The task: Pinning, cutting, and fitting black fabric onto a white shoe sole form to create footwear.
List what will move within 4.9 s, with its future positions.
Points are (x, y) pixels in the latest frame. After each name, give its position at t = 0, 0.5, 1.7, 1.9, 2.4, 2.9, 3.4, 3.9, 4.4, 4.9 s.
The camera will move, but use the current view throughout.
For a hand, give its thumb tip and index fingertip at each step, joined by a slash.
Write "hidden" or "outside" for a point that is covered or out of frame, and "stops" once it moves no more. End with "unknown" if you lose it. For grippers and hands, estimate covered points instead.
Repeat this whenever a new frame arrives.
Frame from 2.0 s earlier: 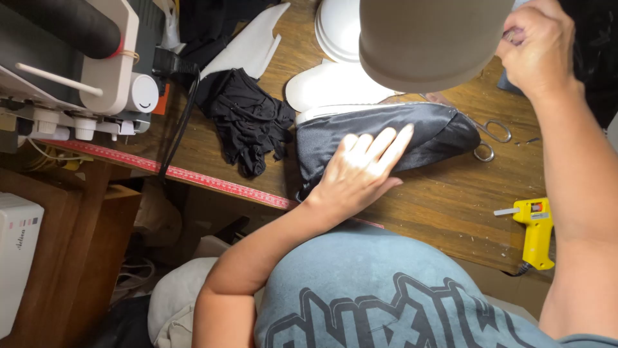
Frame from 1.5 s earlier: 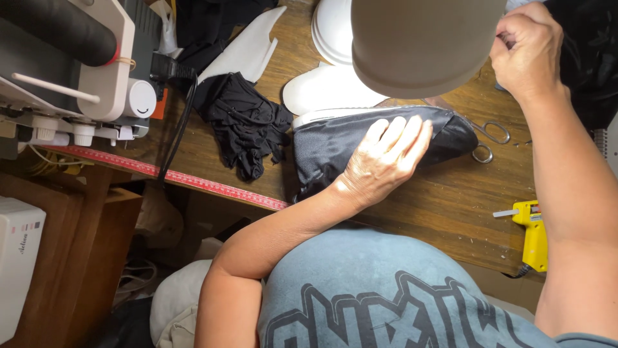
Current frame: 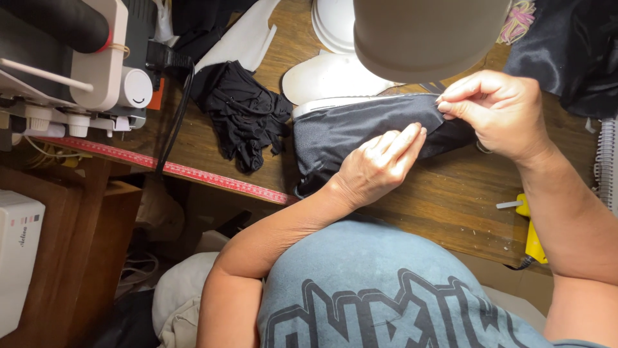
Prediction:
red-headed pin: (437, 103) (421, 111) stops
left hand: (406, 142)/(423, 132) (409, 143)/(419, 135) (358, 168)/(368, 160) (358, 167)/(363, 166) (382, 183)/(388, 144) (360, 177)/(377, 166) (381, 180)/(378, 145) (376, 176)/(374, 142) (375, 175)/(369, 144) (375, 177)/(368, 154)
right hand: (440, 104)/(448, 100) (430, 107)/(436, 108) (509, 6)/(523, 8) (529, 5)/(539, 20) (497, 24)/(509, 27) (511, 20)/(514, 23) (389, 113)/(405, 110) (390, 123)/(407, 124) (385, 123)/(397, 119) (404, 100)/(410, 80)

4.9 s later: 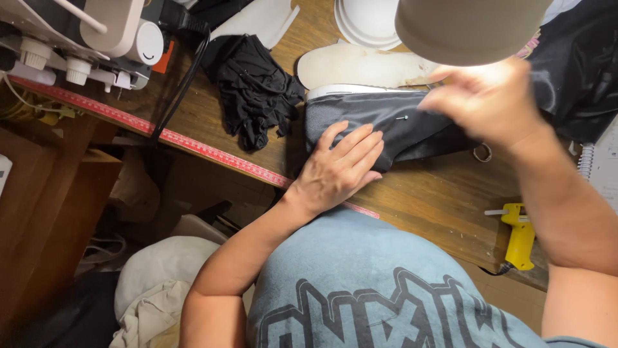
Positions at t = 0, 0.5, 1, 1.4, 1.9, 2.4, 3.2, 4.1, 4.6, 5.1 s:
shoe form covered in black satin: (394, 124) (389, 125) (389, 121) (388, 122) (383, 117) (374, 115) (389, 120) (388, 116) (387, 123) (383, 120)
left hand: (383, 168)/(381, 144) (341, 193)/(330, 172) (334, 174)/(329, 181) (344, 178)/(348, 182) (322, 173)/(332, 152) (343, 181)/(332, 161) (355, 192)/(355, 194) (345, 180)/(349, 175) (370, 188)/(368, 188) (354, 183)/(340, 216)
right hand: (420, 98)/(429, 78) (499, 37)/(519, 59) (485, 36)/(495, 43) (466, 64)/(479, 54) (381, 151)/(367, 145) (384, 150)/(370, 144) (383, 189)/(374, 193) (382, 192)/(372, 194) (377, 194)/(368, 193) (368, 156)/(381, 152)

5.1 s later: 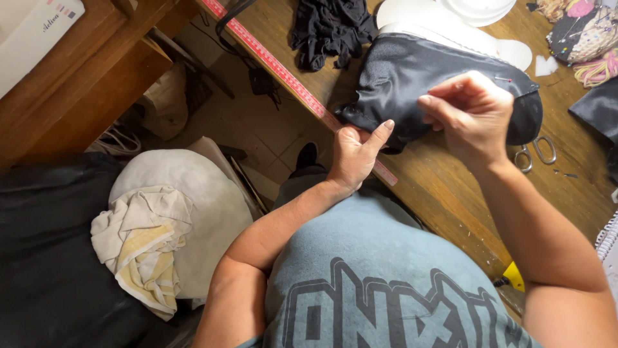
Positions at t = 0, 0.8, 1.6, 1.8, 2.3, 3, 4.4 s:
shoe form covered in black satin: (439, 85) (444, 84) (446, 84) (445, 81) (446, 87) (444, 86) (421, 82)
yellow-headed pin: hidden (401, 107) (403, 94) (401, 94) (400, 94) (402, 94) (334, 9)
left hand: (392, 124)/(365, 153) (388, 116)/(383, 109) (386, 113)/(388, 107) (382, 114)/(385, 106) (384, 113)/(384, 100) (385, 114)/(382, 99) (424, 42)/(417, 39)
right hand: (418, 97)/(433, 98) (403, 98)/(411, 106) (403, 91)/(413, 90) (403, 91)/(408, 89) (402, 89)/(406, 90) (403, 91)/(407, 91) (422, 169)/(443, 160)

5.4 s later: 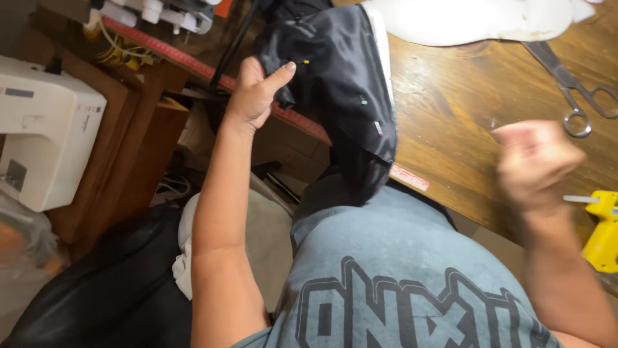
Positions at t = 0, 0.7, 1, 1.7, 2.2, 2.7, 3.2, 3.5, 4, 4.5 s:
shoe form covered in black satin: (343, 92) (338, 98) (341, 92) (360, 70) (359, 69) (361, 70) (362, 69) (359, 68) stops
metal scissors: (562, 77) (539, 117) (475, 163) (435, 194) (416, 170) (414, 159) (417, 159) (412, 137) (412, 132) (407, 123)
left hand: (295, 65)/(300, 58) (326, 118)/(332, 123) (326, 109)/(321, 114) (352, 96)/(352, 104) (381, 107)/(379, 120) (383, 110)/(384, 119) (383, 108)/(385, 118) (385, 107)/(386, 121) stops
right hand: (513, 128)/(507, 129) (533, 145)/(549, 128) (469, 200)/(486, 171) (458, 259)/(434, 242) (441, 218)/(416, 210) (436, 200)/(419, 199) (431, 201)/(423, 201) (445, 174)/(421, 179) (434, 170)/(429, 175) (442, 155)/(428, 168)

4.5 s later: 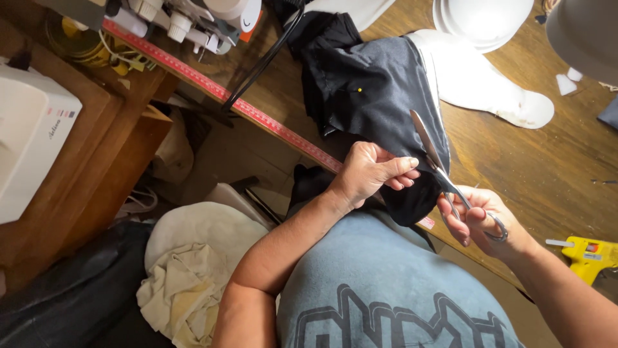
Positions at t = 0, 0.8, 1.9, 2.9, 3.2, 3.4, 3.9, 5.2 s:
shoe form covered in black satin: (388, 116) (385, 119) (379, 115) (372, 124) (376, 121) (381, 120) (423, 129) (518, 140)
metal scissors: (444, 180) (447, 168) (440, 130) (451, 131) (445, 128) (443, 125) (493, 168) (548, 217)
left hand: (416, 161)/(416, 171) (412, 161)/(406, 168) (414, 167)/(402, 174) (350, 108)/(344, 126) (359, 118)/(346, 130) (369, 129)/(342, 118) (377, 73)/(376, 67) (484, 92)/(493, 92)
right hand: (475, 213)/(448, 217) (470, 204)/(459, 205) (472, 157)/(464, 161) (505, 157)/(492, 168) (490, 152)/(475, 167) (488, 149)/(468, 159) (444, 210)/(472, 174) (577, 265)/(536, 261)

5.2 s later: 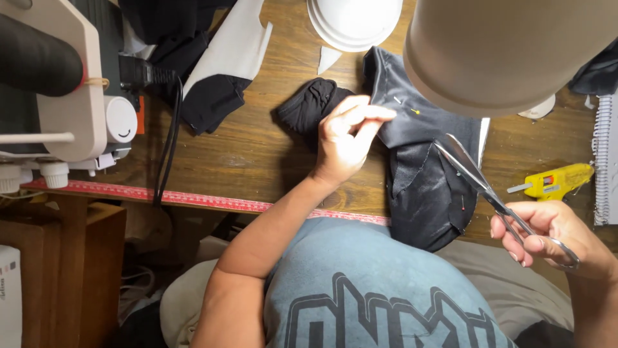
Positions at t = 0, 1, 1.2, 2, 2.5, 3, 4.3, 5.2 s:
metal scissors: (491, 196) (476, 173) (478, 172) (479, 167) (478, 164) (477, 159) (462, 142) (446, 129)
left hand: (381, 115)/(389, 115) (395, 132)/(401, 116) (415, 139)/(408, 111) (410, 141)/(395, 92) (414, 141)/(398, 89) (409, 139)/(392, 86) (412, 147)/(385, 79) (397, 128)/(362, 63)
right hand: (527, 244)/(496, 238) (504, 214)/(483, 206) (512, 210)/(483, 205) (520, 201)/(494, 200) (519, 200)/(487, 197) (519, 191)/(492, 191) (498, 177)/(481, 175) (486, 166)/(469, 161)

